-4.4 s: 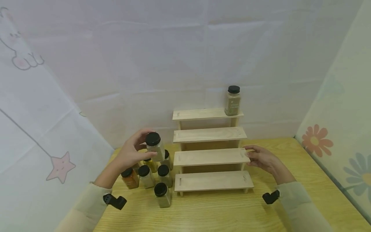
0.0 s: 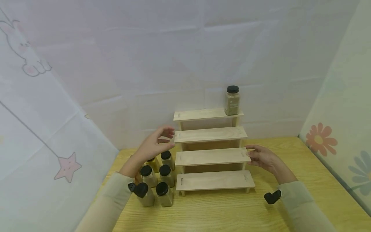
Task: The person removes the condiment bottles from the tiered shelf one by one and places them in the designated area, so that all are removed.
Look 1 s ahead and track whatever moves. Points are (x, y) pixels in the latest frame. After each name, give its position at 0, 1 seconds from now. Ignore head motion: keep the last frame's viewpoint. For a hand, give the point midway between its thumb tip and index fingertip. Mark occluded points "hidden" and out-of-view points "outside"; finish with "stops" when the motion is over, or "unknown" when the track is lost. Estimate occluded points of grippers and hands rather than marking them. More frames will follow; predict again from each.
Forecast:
left hand: (170, 136) (200, 107)

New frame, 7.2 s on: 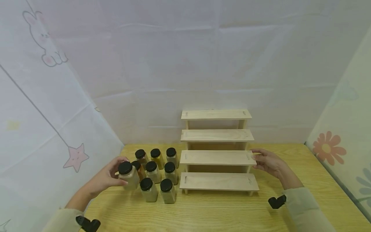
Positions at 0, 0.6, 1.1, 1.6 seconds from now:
black-lidded glass jar of tan spice: (129, 175) (131, 183) (131, 186) (132, 188)
left hand: (123, 172) (124, 179) (125, 181) (127, 183)

